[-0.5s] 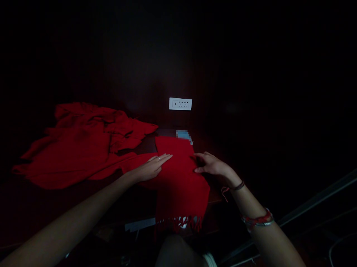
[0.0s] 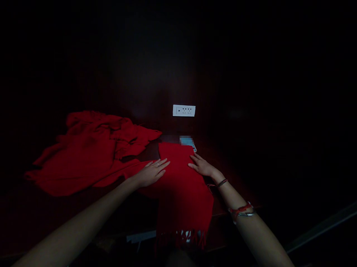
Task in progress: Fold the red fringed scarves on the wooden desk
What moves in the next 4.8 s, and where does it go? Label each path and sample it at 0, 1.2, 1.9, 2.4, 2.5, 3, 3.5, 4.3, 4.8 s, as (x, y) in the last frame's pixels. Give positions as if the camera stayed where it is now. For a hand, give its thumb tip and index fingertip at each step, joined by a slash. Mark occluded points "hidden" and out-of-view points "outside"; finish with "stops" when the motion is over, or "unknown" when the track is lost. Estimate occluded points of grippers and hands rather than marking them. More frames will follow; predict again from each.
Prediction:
red fringed scarf: (178, 185) (172, 181) (172, 181) (173, 180) (172, 180) (173, 178) (173, 180) (176, 180) (174, 184)
left hand: (165, 170)/(170, 162) (95, 154)/(98, 155) (133, 167)/(132, 168) (142, 152)/(142, 151) (144, 156)/(145, 152) (101, 183)/(116, 168) (159, 162)/(158, 156) (169, 162)/(170, 158) (169, 162)/(168, 158)

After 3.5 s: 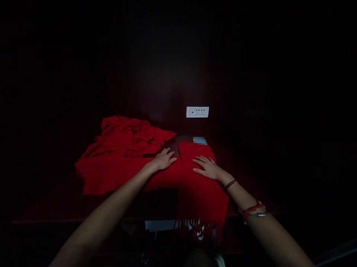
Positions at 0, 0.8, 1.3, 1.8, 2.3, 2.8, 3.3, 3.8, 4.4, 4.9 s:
left hand: (174, 160)/(172, 155) (183, 161)/(183, 157) (182, 161)/(182, 157) (185, 158)/(183, 159) (187, 144)/(185, 144) (184, 154)/(179, 147) (189, 179)/(178, 156) (188, 178)/(177, 160) (189, 179)/(177, 160) (188, 175)/(177, 160)
right hand: (193, 170)/(192, 161) (198, 152)/(197, 150) (202, 157)/(202, 158) (210, 157)/(207, 155) (213, 152)/(211, 149) (203, 152)/(202, 150) (190, 147)/(192, 149) (191, 142)/(192, 143) (188, 142)/(185, 139) (201, 147)/(201, 146)

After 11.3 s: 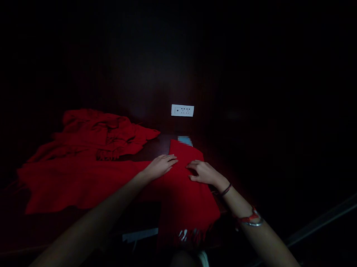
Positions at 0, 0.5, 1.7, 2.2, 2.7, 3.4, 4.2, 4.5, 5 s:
red fringed scarf: (177, 184) (176, 184) (177, 185) (177, 185) (176, 185) (176, 181) (174, 180) stops
left hand: (172, 166)/(178, 162) (175, 163)/(176, 163) (172, 161)/(175, 163) (169, 161)/(172, 159) (169, 164)/(165, 155) (171, 165)/(157, 155) unknown
right hand: (190, 176)/(185, 167) (186, 173)/(184, 168) (204, 182)/(201, 183) (208, 180)/(205, 182) (187, 163)/(186, 157) (179, 147)/(178, 146) (176, 138)/(178, 138) (174, 138)/(174, 138) (174, 136)/(175, 136)

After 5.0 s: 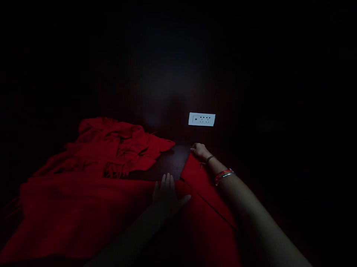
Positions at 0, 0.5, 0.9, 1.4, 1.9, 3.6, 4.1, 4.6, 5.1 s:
red fringed scarf: (191, 207) (198, 222) (194, 219) (195, 220) (196, 221) (194, 218) (196, 217) stops
left hand: (189, 195)/(171, 176) (206, 211)/(198, 183) (204, 213)/(199, 185) (220, 241)/(220, 205) (220, 242)/(233, 231) (209, 217)/(207, 193) (206, 216)/(202, 192) (184, 178)/(191, 175) (188, 178)/(192, 178)

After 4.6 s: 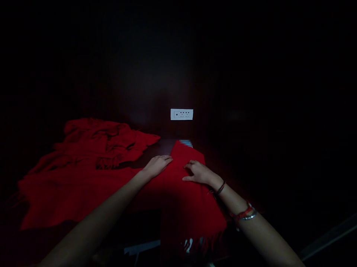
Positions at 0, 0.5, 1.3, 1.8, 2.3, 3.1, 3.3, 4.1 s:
left hand: (167, 163)/(173, 160) (170, 163)/(174, 162) (173, 164)/(177, 164) (169, 160)/(173, 159) (168, 161)/(173, 160) (174, 169)/(176, 159) (170, 168)/(170, 158) unknown
right hand: (184, 176)/(184, 169) (192, 170)/(190, 172) (199, 177)/(198, 179) (200, 178)/(197, 178) (197, 184)/(192, 174) (182, 166)/(185, 159) (184, 166)/(187, 157) (176, 176)/(175, 166)

